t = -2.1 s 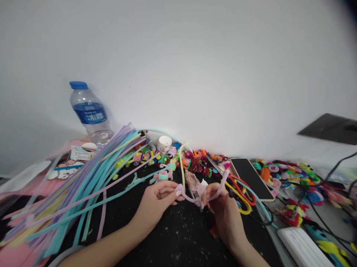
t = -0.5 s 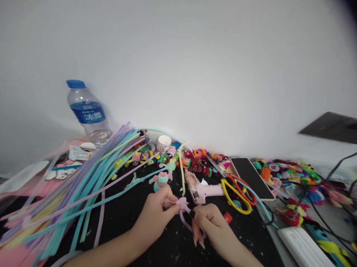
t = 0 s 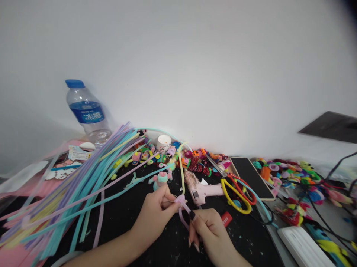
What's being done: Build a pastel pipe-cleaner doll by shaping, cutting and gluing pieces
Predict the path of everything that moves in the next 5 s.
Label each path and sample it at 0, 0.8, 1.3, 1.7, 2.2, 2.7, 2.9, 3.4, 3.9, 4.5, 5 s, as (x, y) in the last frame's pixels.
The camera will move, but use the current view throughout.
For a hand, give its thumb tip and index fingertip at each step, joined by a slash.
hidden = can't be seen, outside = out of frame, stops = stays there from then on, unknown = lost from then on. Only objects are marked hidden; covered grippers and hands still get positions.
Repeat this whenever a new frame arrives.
lilac pipe cleaner with coiled end: (182, 204) (182, 203) (191, 223) (193, 224) (193, 230) (192, 230) (193, 223) (191, 226) (192, 219) (190, 216) (190, 219)
left hand: (180, 200)/(171, 206) (182, 202)/(175, 205) (194, 219)/(189, 215) (194, 222)/(192, 218) (195, 232)/(194, 226) (194, 233)/(192, 227) (193, 226)/(191, 222) (194, 229)/(193, 224) (192, 232)/(201, 219) (187, 207)/(194, 213) (192, 218)/(195, 219)
right hand: (190, 211)/(188, 246) (187, 209)/(187, 226) (194, 201)/(194, 211) (198, 197)/(201, 206) (193, 202)/(194, 209) (194, 200)/(199, 217) (203, 191)/(204, 205) (190, 206)/(194, 226) (195, 203)/(197, 223) (197, 200)/(200, 219) (195, 202)/(196, 219)

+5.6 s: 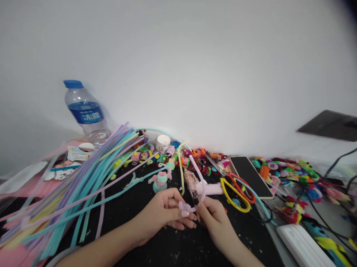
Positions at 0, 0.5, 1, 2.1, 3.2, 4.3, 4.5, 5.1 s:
lilac pipe cleaner with coiled end: (187, 208) (185, 203) (189, 203) (190, 211) (190, 216) (189, 212) (189, 211) (187, 215)
left hand: (192, 211)/(183, 207) (188, 203)/(180, 202) (189, 206)/(187, 206) (190, 220)/(189, 212) (194, 217)/(190, 213) (189, 206)/(183, 209) (189, 206)/(183, 208) (187, 203)/(192, 213)
right hand: (194, 201)/(199, 221) (196, 200)/(202, 220) (199, 197)/(205, 216) (192, 206)/(197, 216) (193, 204)/(194, 221) (195, 201)/(199, 223) (196, 202)/(200, 222) (196, 200)/(198, 216)

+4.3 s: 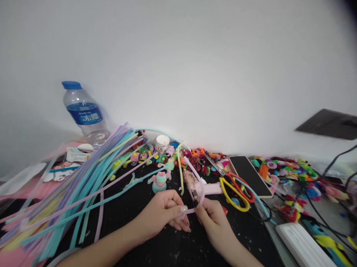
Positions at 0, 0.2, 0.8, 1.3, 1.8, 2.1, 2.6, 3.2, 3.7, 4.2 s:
lilac pipe cleaner with coiled end: (188, 211) (188, 211) (186, 214) (187, 211) (186, 210) (186, 210) (187, 212) (188, 211) (189, 219) (188, 217)
left hand: (188, 206)/(183, 208) (189, 205)/(182, 208) (186, 202)/(191, 213) (191, 211)/(183, 209) (191, 207)/(181, 208) (187, 202)/(183, 209) (188, 206)/(181, 215) (192, 214)/(187, 212) (191, 220)/(188, 223) (193, 220)/(188, 225)
right hand: (195, 201)/(198, 223) (195, 201)/(199, 222) (195, 200)/(197, 216) (196, 199)/(201, 218) (198, 199)/(204, 220) (197, 198)/(203, 216) (196, 200)/(197, 212) (195, 203)/(190, 204) (191, 204)/(193, 216) (191, 205)/(192, 217)

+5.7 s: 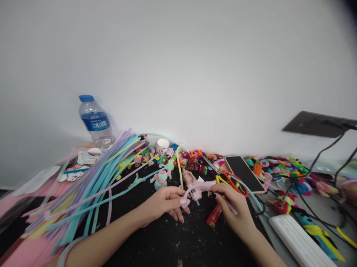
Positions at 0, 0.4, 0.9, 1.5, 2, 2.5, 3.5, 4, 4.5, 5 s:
lilac pipe cleaner with coiled end: (186, 197) (183, 194) (180, 187) (175, 182) (173, 180) (177, 187) (180, 192) (180, 192) (179, 192) (182, 193)
scissors with red and yellow handles: (226, 179) (226, 179) (222, 178) (219, 185) (210, 193) (209, 197) (208, 199) (208, 200) (208, 201) (216, 186)
light blue pipe cleaner: (249, 191) (251, 193) (253, 198) (257, 205) (249, 202) (248, 203) (246, 198) (243, 197) (241, 193) (246, 186)
left hand: (188, 200)/(191, 200) (187, 197)/(181, 202) (184, 189)/(180, 196) (178, 186)/(177, 192) (173, 183)/(178, 186) (176, 188)/(182, 197) (180, 194)/(181, 205) (182, 193)/(182, 204) (182, 193)/(181, 204) (184, 194)/(184, 205)
right hand: (216, 194)/(210, 193) (232, 178)/(235, 171) (227, 185)/(228, 176) (220, 192)/(223, 186) (216, 202)/(211, 193) (216, 207)/(213, 203) (214, 210)/(216, 208) (215, 210)/(217, 209) (215, 210)/(219, 212) (218, 193)/(217, 188)

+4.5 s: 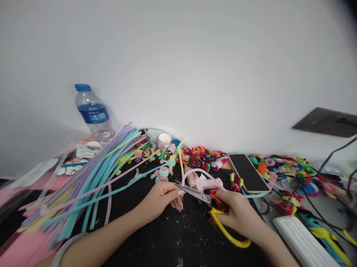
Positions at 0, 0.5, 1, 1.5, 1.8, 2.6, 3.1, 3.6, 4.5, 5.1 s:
lilac pipe cleaner with coiled end: (181, 190) (184, 191) (183, 194) (185, 198) (185, 199) (184, 197) (183, 195) (183, 193) (183, 186) (182, 187)
scissors with red and yellow handles: (212, 201) (221, 186) (220, 177) (219, 174) (218, 175) (226, 176) stops
pink hot glue gun: (197, 182) (197, 182) (197, 182) (197, 182) (197, 182) (197, 182) (199, 183) (224, 167) (211, 184) (211, 184)
light blue pipe cleaner: (250, 196) (257, 188) (255, 180) (248, 179) (236, 175) stops
left hand: (184, 191)/(183, 203) (186, 192)/(186, 203) (187, 196)/(183, 200) (189, 201)/(184, 202) (188, 201)/(180, 203) (187, 197)/(182, 199) (185, 196)/(182, 198) (187, 193)/(184, 195) (184, 186)/(184, 194) (185, 187)/(183, 196)
right hand: (218, 209)/(223, 211) (221, 191)/(221, 186) (222, 184)/(224, 177) (226, 183)/(222, 171) (227, 185)/(221, 172) (211, 176)/(203, 171) (214, 188)/(205, 177) (220, 178)/(217, 178) (208, 194)/(214, 202) (209, 194)/(214, 205)

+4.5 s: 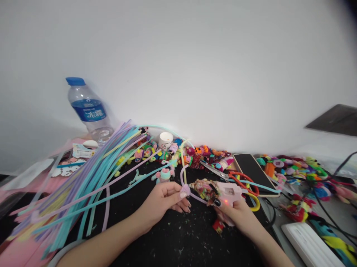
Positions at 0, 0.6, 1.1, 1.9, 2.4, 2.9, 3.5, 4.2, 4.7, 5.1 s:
lilac pipe cleaner with coiled end: (186, 191) (186, 192) (184, 190) (184, 187) (184, 187) (186, 192) (187, 194) (189, 195) (189, 196) (190, 199)
left hand: (187, 191)/(187, 199) (188, 192)/(186, 202) (187, 190)/(184, 199) (185, 189)/(183, 198) (185, 189)/(182, 198) (187, 192)/(184, 202) (189, 196)/(187, 204) (188, 196)/(189, 206) (188, 198)/(190, 207) (189, 200)/(190, 210)

